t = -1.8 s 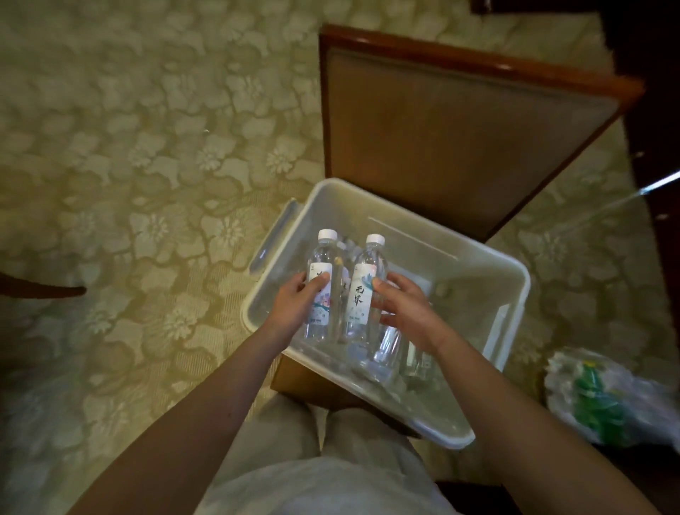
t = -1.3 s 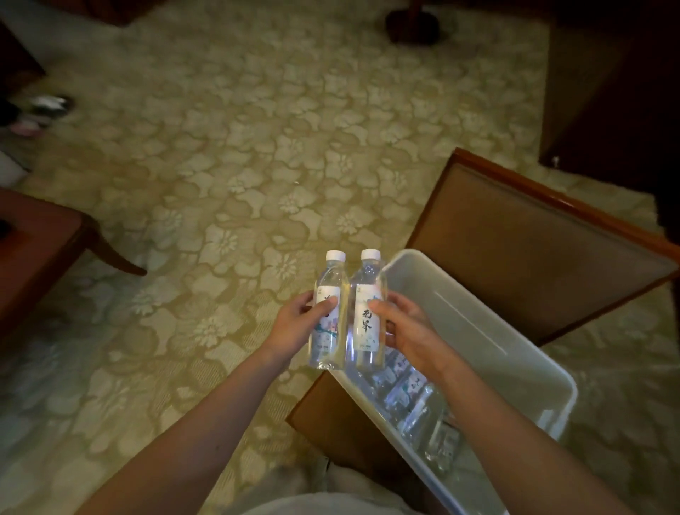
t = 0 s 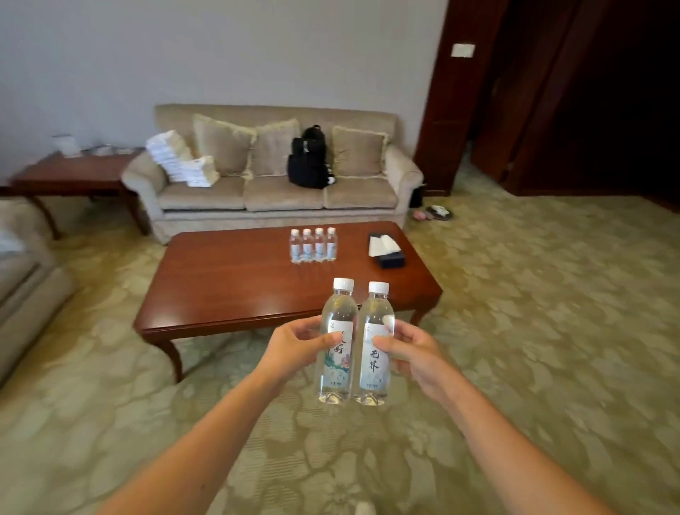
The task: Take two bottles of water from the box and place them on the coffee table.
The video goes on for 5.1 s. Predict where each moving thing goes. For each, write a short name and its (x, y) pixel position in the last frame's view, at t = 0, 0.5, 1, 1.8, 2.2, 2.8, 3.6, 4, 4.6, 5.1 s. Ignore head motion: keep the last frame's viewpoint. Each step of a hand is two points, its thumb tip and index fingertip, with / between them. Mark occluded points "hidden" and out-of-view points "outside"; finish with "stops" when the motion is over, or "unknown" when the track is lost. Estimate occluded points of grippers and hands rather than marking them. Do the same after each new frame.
clear water bottle with white cap: (338, 343) (286, 272) (264, 236) (240, 201) (250, 237) (258, 249) (260, 251) (261, 250) (271, 248) (272, 248)
clear water bottle with white cap: (374, 345) (314, 265) (288, 231) (260, 201) (265, 233) (271, 248) (272, 250) (272, 250) (282, 248) (284, 247)
left hand: (342, 337)/(338, 323) (293, 256)/(279, 253) (266, 221)/(261, 215) (236, 193)/(235, 182) (247, 233)/(244, 224) (256, 252)/(256, 242) (260, 240)/(258, 234) (262, 238)/(260, 234) (271, 236)/(270, 231) (273, 235)/(272, 230)
right hand: (373, 346)/(373, 328) (313, 258)/(310, 250) (286, 223)/(286, 214) (256, 196)/(259, 188) (261, 232)/(263, 223) (269, 252)/(272, 242) (268, 240)/(269, 229) (270, 240)/(268, 236) (279, 237)/(278, 233) (282, 236)/(280, 230)

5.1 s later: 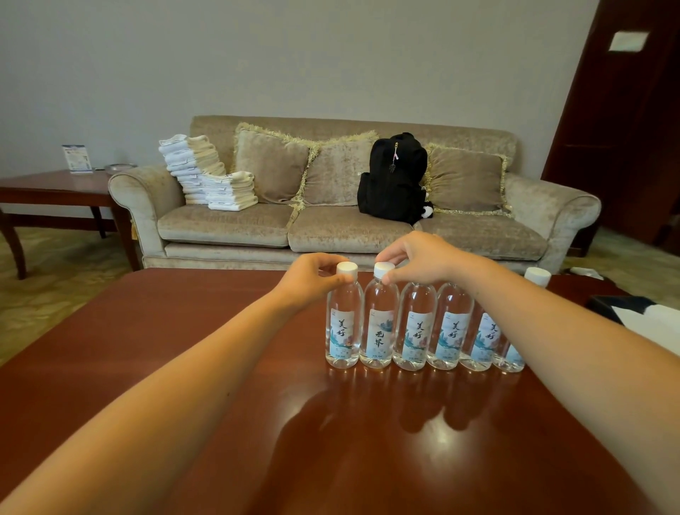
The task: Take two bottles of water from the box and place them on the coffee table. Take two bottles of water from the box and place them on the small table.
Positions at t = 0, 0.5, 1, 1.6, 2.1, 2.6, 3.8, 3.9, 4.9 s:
left hand: (354, 275)/(351, 264) (359, 292)/(333, 253) (328, 431)/(316, 370) (321, 467)/(301, 418) (317, 466)/(296, 422) (334, 503)/(304, 418) unknown
right hand: (380, 281)/(373, 265) (372, 289)/(375, 239) (359, 434)/(372, 370) (358, 451)/(372, 409) (362, 454)/(376, 412) (442, 501)/(446, 415) unknown

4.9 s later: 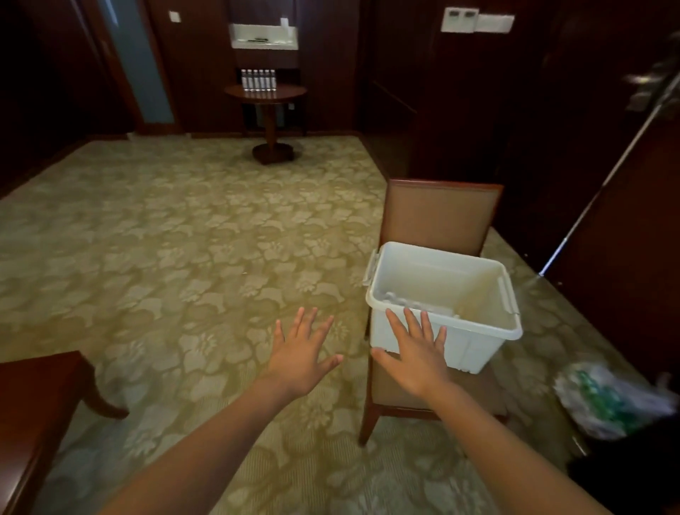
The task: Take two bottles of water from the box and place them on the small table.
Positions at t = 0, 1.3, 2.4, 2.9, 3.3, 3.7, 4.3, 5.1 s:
clear water bottle with white cap: hidden (443, 340) (443, 340) (447, 337) (439, 324) (428, 305) (404, 271) (346, 277)
clear water bottle with white cap: hidden (463, 289) (459, 332) (460, 332) (457, 322) (447, 304) (426, 259) (371, 248)
left hand: (342, 352)/(331, 312) (436, 276)/(426, 273) (450, 318)/(444, 312) (454, 322)/(447, 312) (450, 317)/(441, 304) (431, 294)/(423, 281) (397, 250)/(397, 255) (325, 256)/(339, 261)
right hand: (373, 342)/(389, 306) (452, 290)/(462, 280) (455, 332)/(460, 329) (455, 330)/(467, 327) (457, 321)/(459, 312) (443, 299)/(447, 293) (418, 246)/(413, 256) (362, 238)/(358, 249)

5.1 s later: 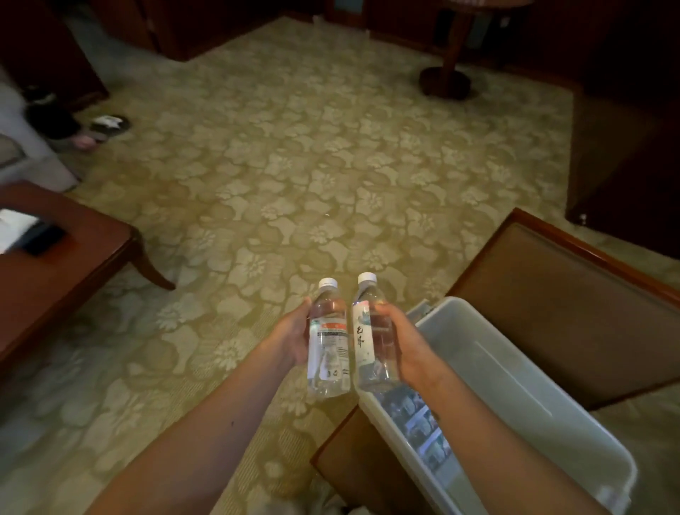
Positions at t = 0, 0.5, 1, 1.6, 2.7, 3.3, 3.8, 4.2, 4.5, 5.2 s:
clear water bottle with white cap: (328, 340) (127, 386) outside outside hidden hidden hidden hidden hidden hidden
clear water bottle with white cap: (374, 333) (183, 367) outside outside hidden hidden hidden hidden hidden hidden
left hand: (314, 296)/(335, 311) (118, 348)/(112, 352) outside outside unknown
right hand: (372, 309)/(359, 319) (183, 332)/(168, 349) outside outside unknown

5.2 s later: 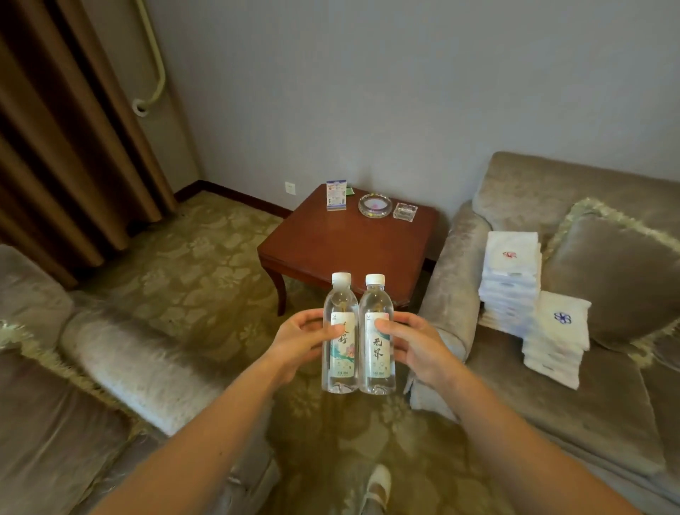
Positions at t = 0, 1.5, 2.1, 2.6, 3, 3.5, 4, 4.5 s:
clear water bottle with white cap: (341, 334) (321, 174) (320, 196) (321, 203) (322, 207) (322, 208) (320, 202) (320, 202)
clear water bottle with white cap: (376, 336) (333, 173) (330, 197) (331, 202) (331, 206) stops
left hand: (343, 329)/(332, 314) (320, 182)/(321, 175) (320, 205)/(321, 195) (320, 213)/(321, 200) (319, 218)/(323, 204) (321, 221)/(323, 206) (317, 230)/(313, 210) (318, 216)/(323, 199)
right hand: (374, 326)/(378, 319) (335, 185)/(340, 182) (331, 207)/(340, 203) (332, 216)/(340, 206) (332, 222)/(340, 210) (332, 225)/(339, 211) (329, 228)/(346, 217) (334, 215)/(353, 202)

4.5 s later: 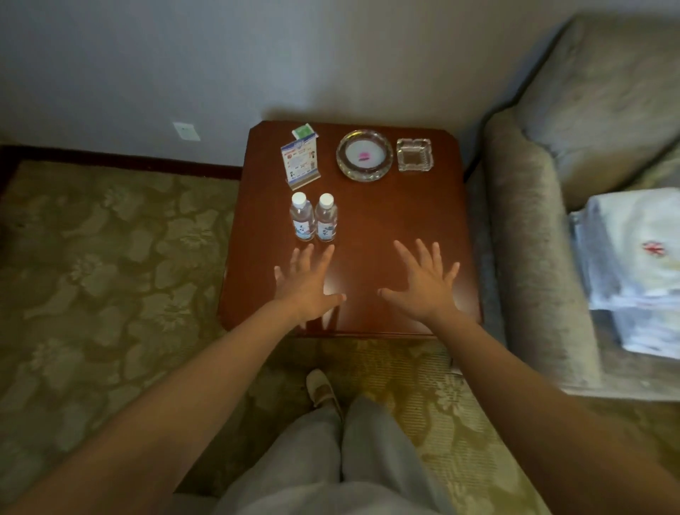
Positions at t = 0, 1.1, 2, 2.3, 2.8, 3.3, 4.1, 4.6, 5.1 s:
left hand: (346, 294)/(330, 241) (639, 405)/outside outside outside unknown
right hand: (377, 285)/(398, 237) (658, 439)/outside outside unknown

